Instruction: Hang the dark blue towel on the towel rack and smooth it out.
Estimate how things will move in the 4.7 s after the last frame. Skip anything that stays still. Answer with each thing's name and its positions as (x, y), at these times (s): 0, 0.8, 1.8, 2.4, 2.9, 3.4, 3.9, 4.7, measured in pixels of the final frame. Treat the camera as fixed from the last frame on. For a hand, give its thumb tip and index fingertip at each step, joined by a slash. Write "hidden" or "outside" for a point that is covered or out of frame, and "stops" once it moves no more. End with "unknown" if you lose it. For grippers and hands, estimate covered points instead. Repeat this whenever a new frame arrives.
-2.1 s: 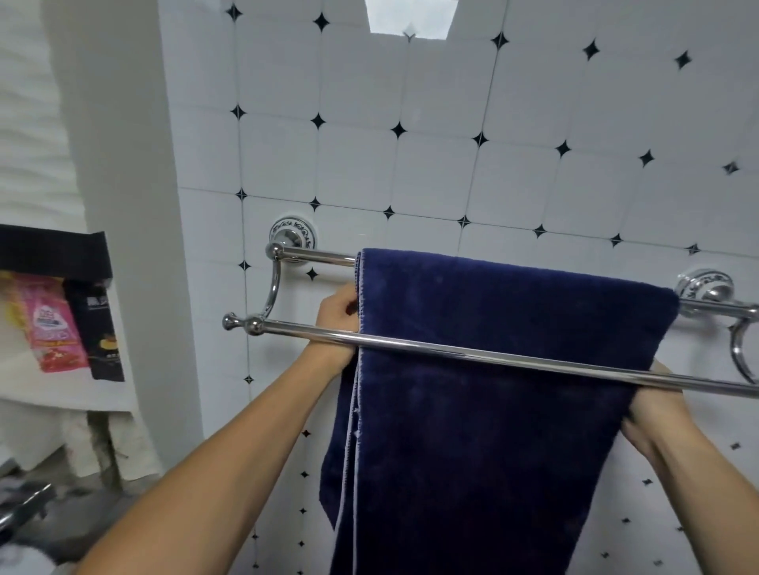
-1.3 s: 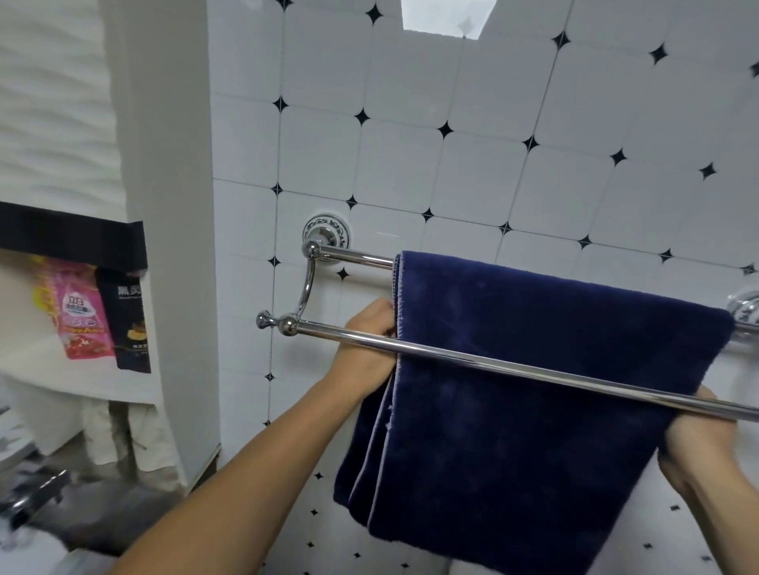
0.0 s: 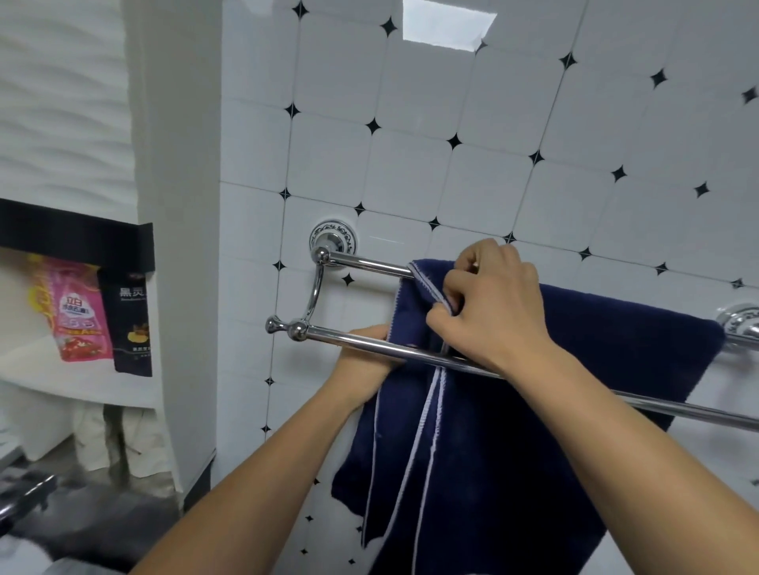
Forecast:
dark blue towel: (504, 433) (509, 442) (496, 435) (506, 438) (508, 446) (530, 449) (524, 454) (531, 456)
left hand: (416, 351)/(405, 356) (371, 476)/(369, 477) (336, 469)/(336, 479) (354, 531)/(356, 538) (323, 523)/(321, 498) (408, 327)/(411, 330) (430, 286)/(410, 252) (416, 298)/(405, 307)
right hand: (440, 311)/(455, 316) (434, 306)/(445, 315) (430, 319)/(440, 327) (432, 325)/(441, 333) (430, 329)/(440, 334) (478, 308)/(480, 283) (644, 321)/(645, 305) (669, 368)/(713, 379)

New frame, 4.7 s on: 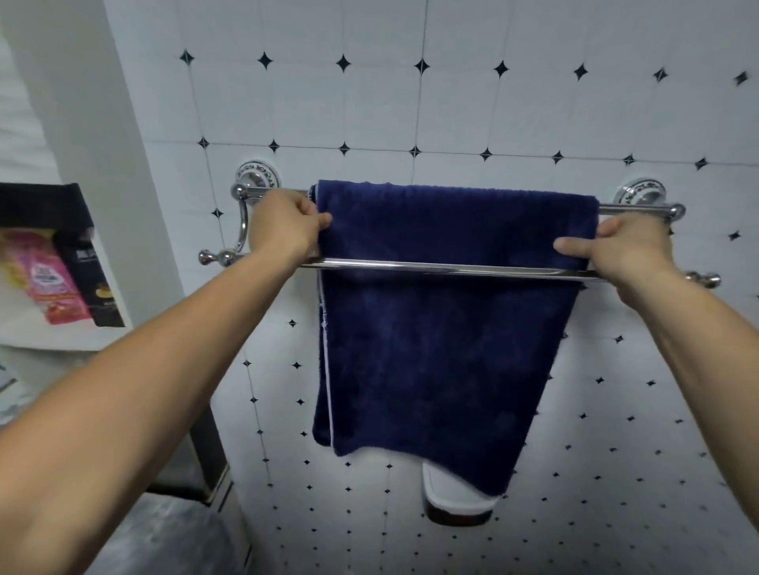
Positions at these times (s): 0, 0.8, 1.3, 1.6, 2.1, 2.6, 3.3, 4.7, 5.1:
dark blue towel: (439, 332) (436, 319) (436, 315) (432, 323) (427, 332) (432, 343) (433, 342) (427, 336) (429, 329)
left hand: (329, 218)/(315, 224) (333, 413)/(323, 406) (349, 431)/(340, 438) (321, 450)/(310, 468) (311, 475)/(306, 493) (314, 509)/(319, 522) (303, 522)/(307, 527) (302, 490)/(283, 491) (299, 477)/(289, 474)
right hand: (553, 242)/(584, 243) (499, 449)/(515, 424) (490, 467)/(495, 472) (494, 507)/(499, 493) (528, 546)/(535, 528) (563, 565)/(554, 557) (567, 566)/(553, 558) (322, 190)/(320, 184) (335, 169)/(336, 173)

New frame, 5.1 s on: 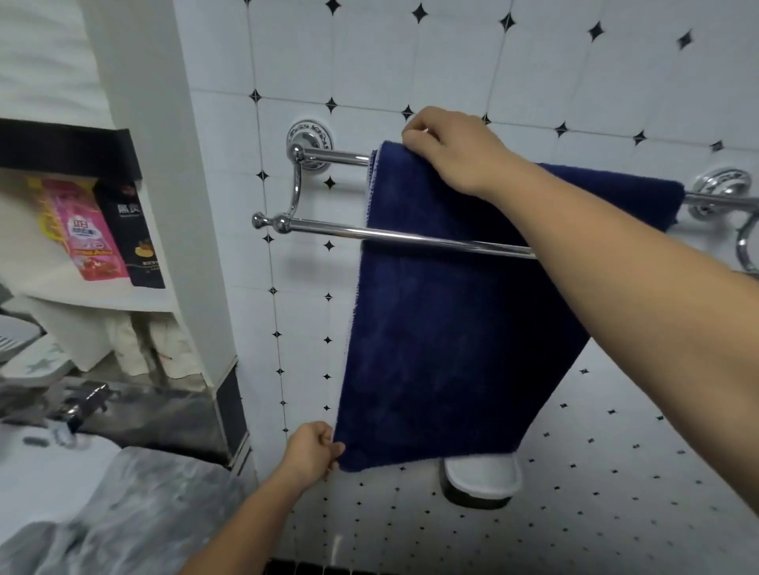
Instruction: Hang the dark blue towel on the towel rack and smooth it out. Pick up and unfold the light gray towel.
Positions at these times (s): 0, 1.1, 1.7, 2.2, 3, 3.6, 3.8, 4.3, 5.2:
dark blue towel: (474, 314) (482, 307) (472, 308) (473, 305) (466, 299) stops
light gray towel: (142, 516) (142, 516) (142, 516) (142, 516) (142, 516) (108, 535) (101, 541) (167, 563) (474, 525)
left hand: (331, 452)/(324, 449) (382, 169)/(367, 144) (373, 189)/(373, 140) (369, 177)/(375, 151) (59, 527)/(80, 489) outside outside (156, 390)/(161, 410) (480, 413)/(495, 375)
right hand: (407, 133)/(403, 139) (662, 198)/(690, 192) (637, 234)/(651, 179) (640, 212)/(644, 186) (322, 439)/(323, 424) outside outside (216, 427)/(220, 452) (526, 440)/(521, 423)

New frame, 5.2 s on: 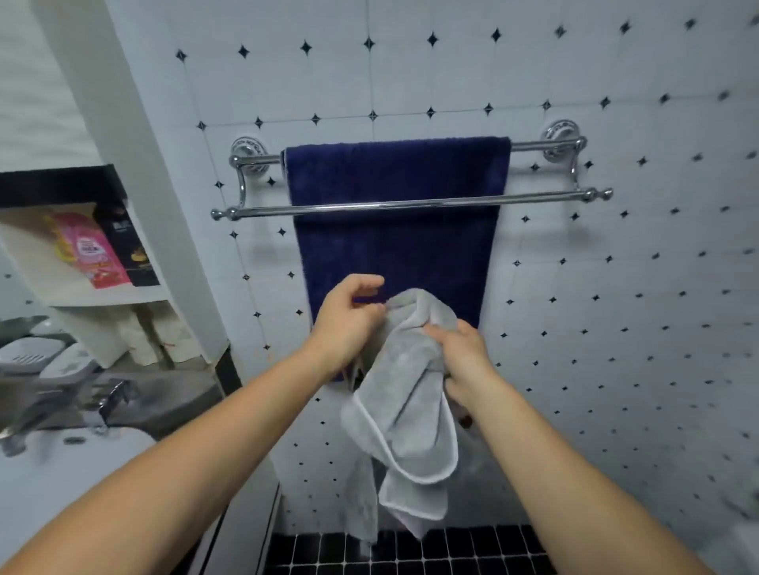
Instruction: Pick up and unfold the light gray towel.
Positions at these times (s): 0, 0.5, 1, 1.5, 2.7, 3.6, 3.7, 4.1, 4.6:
light gray towel: (403, 403) (434, 430) (393, 371) (365, 361) (392, 424) (411, 403) (400, 401) (356, 391) (325, 387)
left hand: (376, 309)/(382, 283) (416, 361)/(421, 349) (419, 204)/(420, 209) (356, 108)/(356, 112) (331, 309)/(354, 300) (325, 327)/(325, 321) (316, 315)/(317, 314) (291, 265)/(291, 267) (252, 261)/(252, 258)
right hand: (416, 327)/(420, 322) (435, 325)/(430, 323) (397, 280)/(398, 269) (382, 319)/(387, 317) (392, 306)/(392, 271) (459, 276)/(461, 287) (465, 286)/(470, 301) (412, 346)/(446, 356) (422, 361)/(429, 363)

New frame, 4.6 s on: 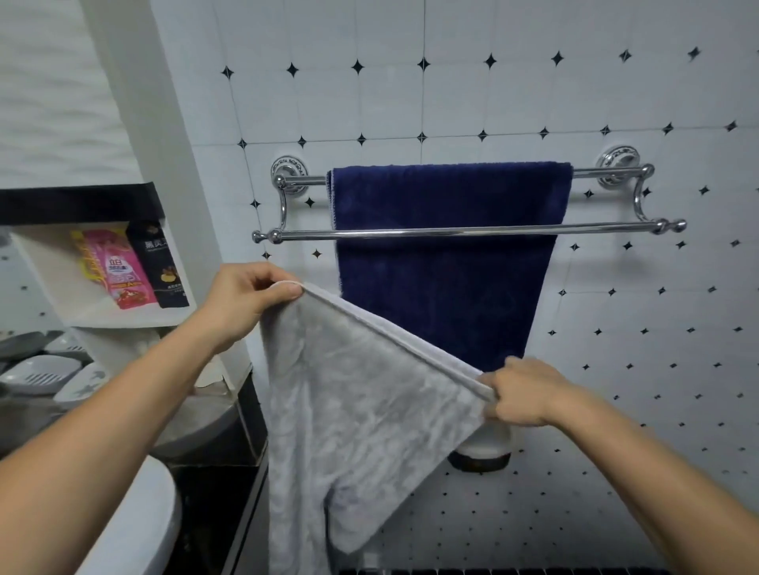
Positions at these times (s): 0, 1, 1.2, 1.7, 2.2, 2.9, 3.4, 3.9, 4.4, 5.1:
light gray towel: (356, 421) (432, 437) (429, 437) (396, 452) (395, 453) (411, 470) (398, 488) (383, 480) (360, 434) (405, 455)
left hand: (300, 291)/(301, 287) (318, 353)/(314, 350) (331, 351)/(323, 342) (408, 315)/(387, 292) (376, 339)/(380, 345) (370, 364)/(380, 371) (371, 385)/(378, 369) (327, 351)/(328, 354) (269, 306)/(271, 312) (286, 333)/(289, 339)
right hand: (480, 404)/(487, 406) (541, 317)/(559, 312) (555, 320)/(561, 312) (386, 337)/(395, 330) (381, 331)/(379, 328) (397, 354)/(403, 358) (374, 365)/(383, 374) (381, 435)/(391, 410) (488, 414)/(534, 421) (499, 359)/(538, 377)

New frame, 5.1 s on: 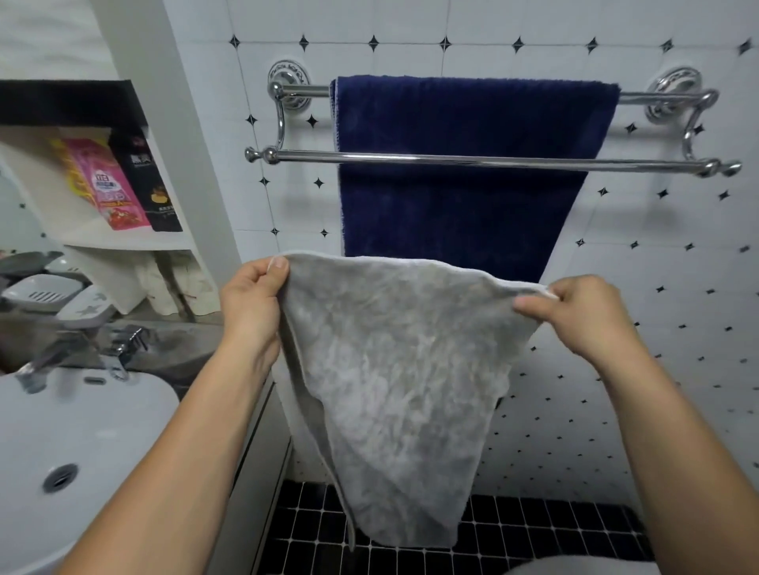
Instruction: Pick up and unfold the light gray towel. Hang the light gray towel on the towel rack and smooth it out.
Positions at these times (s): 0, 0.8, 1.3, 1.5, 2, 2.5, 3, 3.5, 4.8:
light gray towel: (397, 391) (347, 396) (382, 405) (385, 404) (375, 399) (382, 395) (415, 367) (435, 332) (458, 278)
left hand: (281, 262)/(283, 268) (250, 258)/(254, 265) (260, 271)/(264, 284) (252, 272)/(257, 281) (249, 269)/(256, 280) (264, 265)/(268, 272) (290, 261)/(288, 262) (330, 208)/(333, 212) (370, 145)/(340, 147)
right hand: (505, 304)/(544, 325) (512, 373)/(538, 374) (493, 331)/(517, 308) (485, 346)/(497, 339) (506, 319)/(514, 325) (537, 307)/(535, 314) (560, 272)/(559, 276) (575, 215)/(581, 224) (588, 151)/(594, 162)

